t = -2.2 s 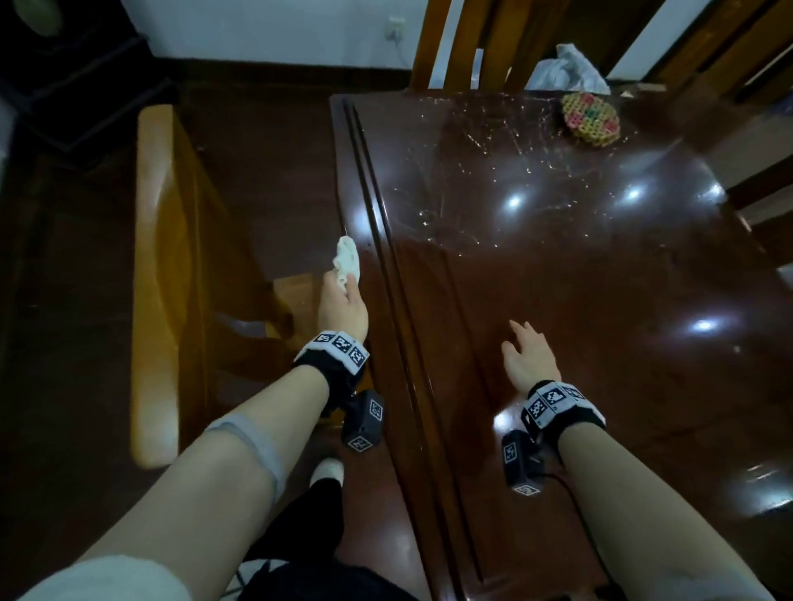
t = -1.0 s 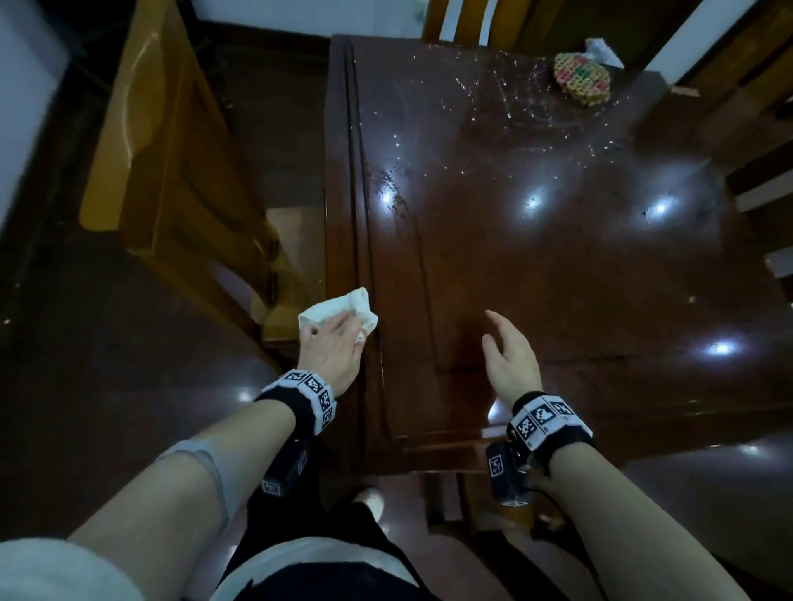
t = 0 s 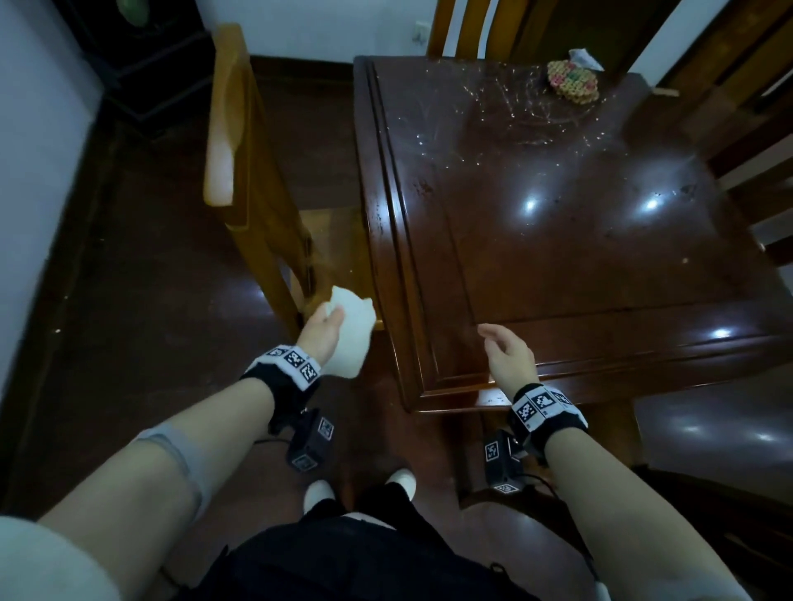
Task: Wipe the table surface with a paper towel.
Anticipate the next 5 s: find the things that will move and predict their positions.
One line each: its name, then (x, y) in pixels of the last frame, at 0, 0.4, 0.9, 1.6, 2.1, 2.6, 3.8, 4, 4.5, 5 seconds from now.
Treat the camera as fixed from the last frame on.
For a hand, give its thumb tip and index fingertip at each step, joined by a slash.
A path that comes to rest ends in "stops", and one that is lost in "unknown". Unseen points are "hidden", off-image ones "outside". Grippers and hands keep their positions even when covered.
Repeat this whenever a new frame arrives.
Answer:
white paper towel: (351, 331) (357, 250) (383, 187) (377, 202) (389, 261) (398, 312) (394, 277) (408, 310) (426, 374) (475, 402)
left hand: (343, 303)/(343, 308) (350, 225)/(346, 226) (404, 184)/(390, 182) (400, 201)/(393, 199) (413, 270)/(406, 268) (423, 321)/(414, 317) (397, 286)/(392, 294) (428, 320)/(410, 306) (452, 386)/(432, 367) (477, 368)/(480, 382)
right hand: (490, 339)/(478, 325) (494, 288)/(486, 269) (506, 208)/(497, 195) (487, 220)/(477, 209) (493, 286)/(491, 268) (535, 336)/(577, 331) (532, 354)/(580, 331) (533, 352)/(580, 330) (534, 354)/(583, 332) (487, 341)/(472, 343)

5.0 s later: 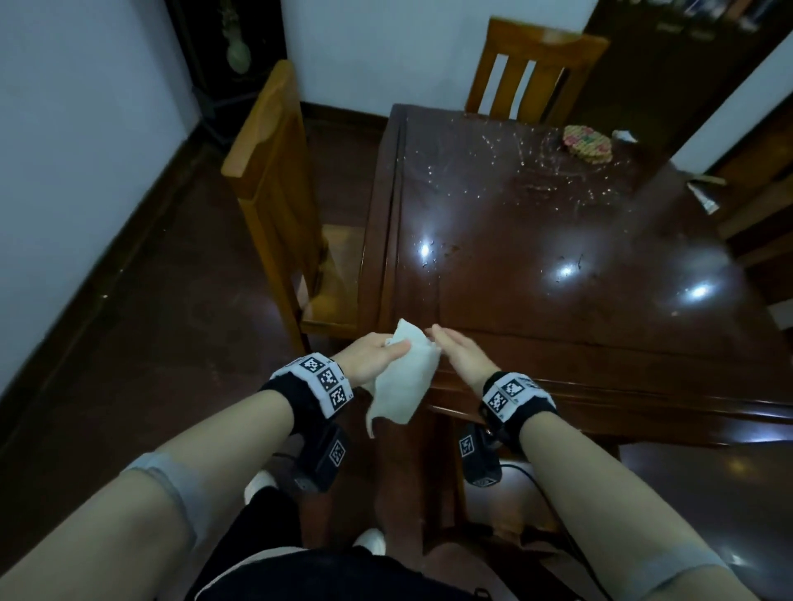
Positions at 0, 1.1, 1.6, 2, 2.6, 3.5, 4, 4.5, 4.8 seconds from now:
white paper towel: (404, 374) (129, 242) (64, 147) (95, 85) (227, 45) (401, 78) (425, 121) (465, 202) (487, 193)
left hand: (409, 341)/(414, 360) (100, 206)/(120, 214) (25, 104)/(61, 126) (68, 44)/(96, 63) (216, 28)/(222, 40) (406, 59)/(404, 68) (465, 96)/(480, 97) (497, 119)/(500, 113) (498, 125)/(501, 120)
right hand: (425, 320)/(423, 333) (131, 198)/(136, 211) (66, 119)/(63, 136) (105, 68)/(106, 73) (239, 36)/(235, 35) (413, 72)/(412, 77) (428, 111)/(432, 127) (471, 189)/(479, 211) (488, 179)/(501, 195)

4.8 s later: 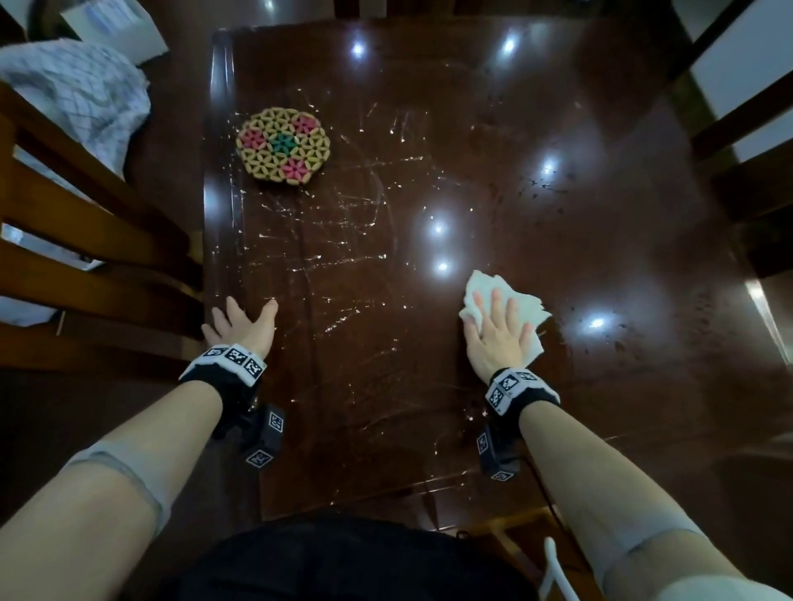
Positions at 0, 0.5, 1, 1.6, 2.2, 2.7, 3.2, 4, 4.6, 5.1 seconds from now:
white paper towel: (504, 313) (361, 380) (613, 354) (559, 385) (336, 429) (507, 491) (531, 438) (289, 519) (385, 540) (523, 480)
left hand: (272, 303)/(227, 298) (267, 315)/(223, 305) (285, 320)/(240, 304) (270, 316)/(232, 306) (251, 403)/(232, 373) (247, 411)/(224, 379) (243, 390)/(219, 373) (180, 422)/(187, 393) (202, 416)/(195, 393) (237, 402)/(210, 386)
right hand: (468, 314)/(476, 291) (335, 393)/(339, 370) (636, 347)/(619, 351) (532, 393)/(537, 367) (316, 449)/(320, 426) (541, 477)/(507, 482) (510, 442)/(526, 427) (273, 540)/(293, 497) (381, 561)/(397, 520) (521, 497)/(544, 479)

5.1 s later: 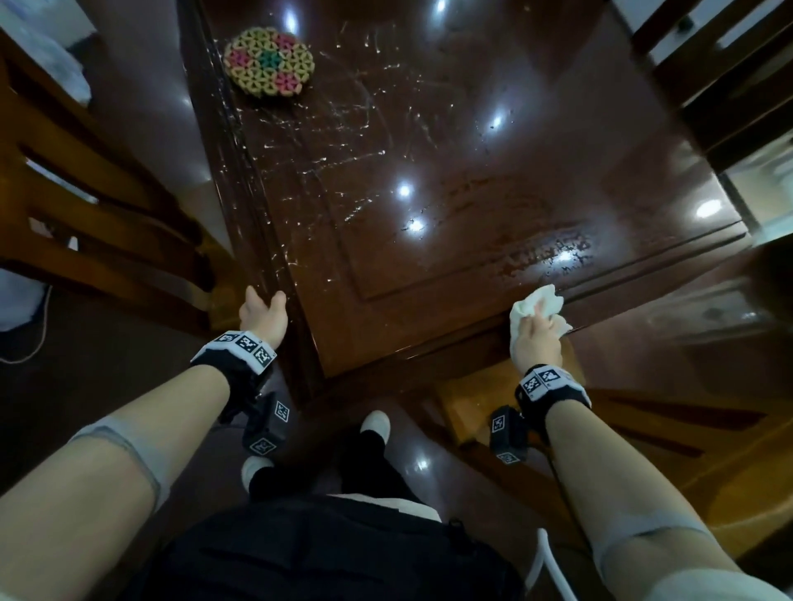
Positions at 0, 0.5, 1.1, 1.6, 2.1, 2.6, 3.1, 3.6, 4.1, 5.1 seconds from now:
white paper towel: (538, 316) (402, 368) (401, 359) (459, 231) (429, 160) (318, 228) (474, 154) (463, 119) (353, 136) (396, 65)
left hand: (278, 292)/(247, 289) (255, 297)/(238, 285) (209, 289)/(210, 281) (231, 206)/(233, 211) (238, 191)/(209, 198) (228, 192)/(213, 202) (226, 169)/(222, 184) (226, 150)/(212, 166) (220, 141)/(207, 160) (227, 132)/(205, 138)
right hand: (539, 326)/(554, 313) (391, 384)/(397, 353) (421, 350)/(412, 341) (436, 237)/(447, 212) (411, 172)/(410, 149) (305, 234)/(289, 218) (471, 150)/(475, 124) (445, 121)/(453, 106) (335, 133)/(316, 120) (378, 72)/(372, 57)

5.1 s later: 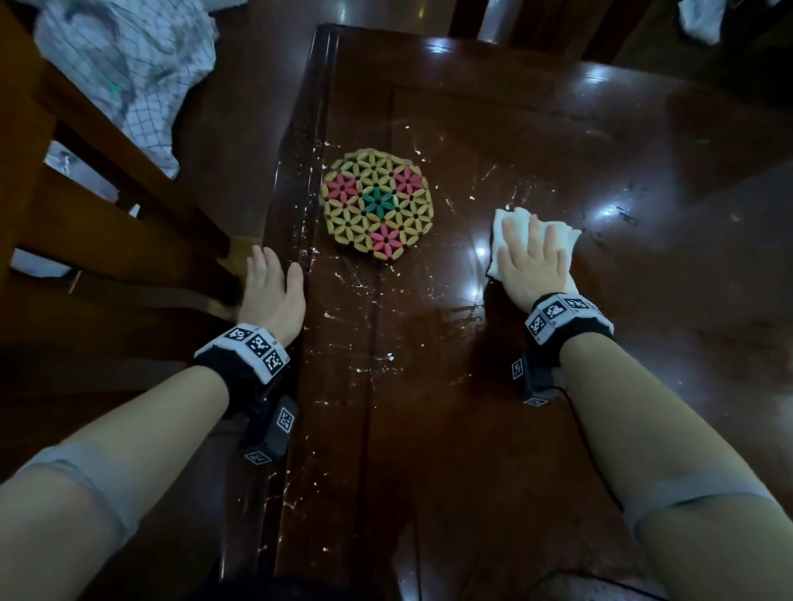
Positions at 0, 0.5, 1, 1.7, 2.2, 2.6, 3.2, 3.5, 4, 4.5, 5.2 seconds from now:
white paper towel: (534, 248) (399, 357) (449, 384) (336, 354) (309, 415) (293, 541) outside outside outside outside outside
left hand: (291, 267)/(266, 253) (272, 294)/(263, 281) (225, 344)/(229, 330) (189, 406)/(202, 388) (181, 438)/(211, 451) (166, 495)/(191, 460) outside/(173, 588) outside/(174, 566) (192, 525)/(210, 492) (182, 556)/(197, 523) (190, 537)/(206, 506)
right hand: (507, 249)/(507, 221) (369, 377)/(356, 338) (473, 378)/(466, 352) (300, 362)/(305, 327) (282, 431)/(290, 401) (259, 557)/(273, 516) outside outside outside/(352, 572) outside outside

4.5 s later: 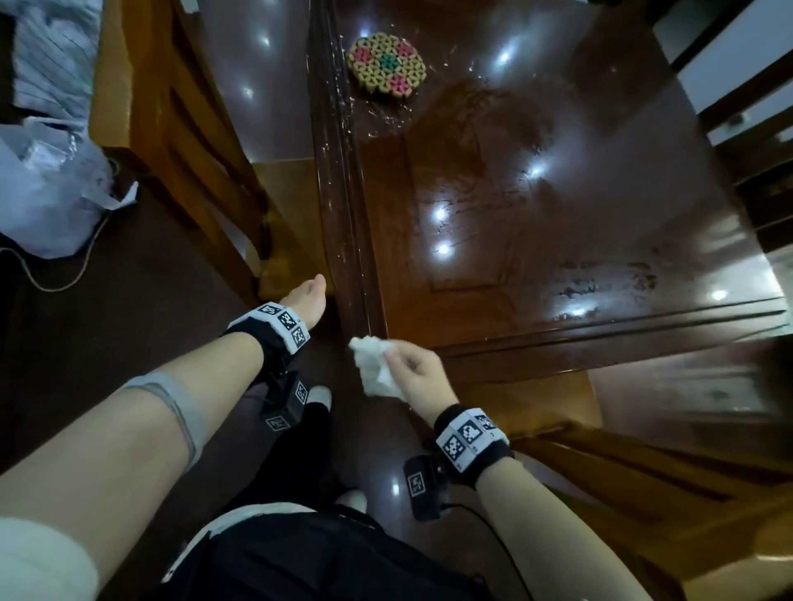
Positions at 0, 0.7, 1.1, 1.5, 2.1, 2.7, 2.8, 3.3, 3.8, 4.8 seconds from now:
white paper towel: (377, 366) (469, 331) (325, 400) (449, 331) (442, 221) (434, 128) (427, 118) (393, 131) (380, 198) (424, 452)
left hand: (317, 275)/(310, 284) (317, 270)/(313, 277) (302, 284)/(296, 291) (290, 285)/(285, 291) (310, 216)/(304, 222) (318, 163)/(318, 175) (318, 159)/(320, 173) (306, 163)/(321, 185) (291, 207)/(298, 220) (301, 326)/(304, 325)
right hand: (387, 348)/(373, 346) (450, 328)/(450, 309) (334, 401)/(320, 391) (459, 327)/(454, 303) (425, 225)/(428, 206) (418, 133)/(419, 117) (408, 119)/(408, 105) (373, 139)/(363, 123) (359, 217)/(349, 200) (413, 422)/(420, 441)

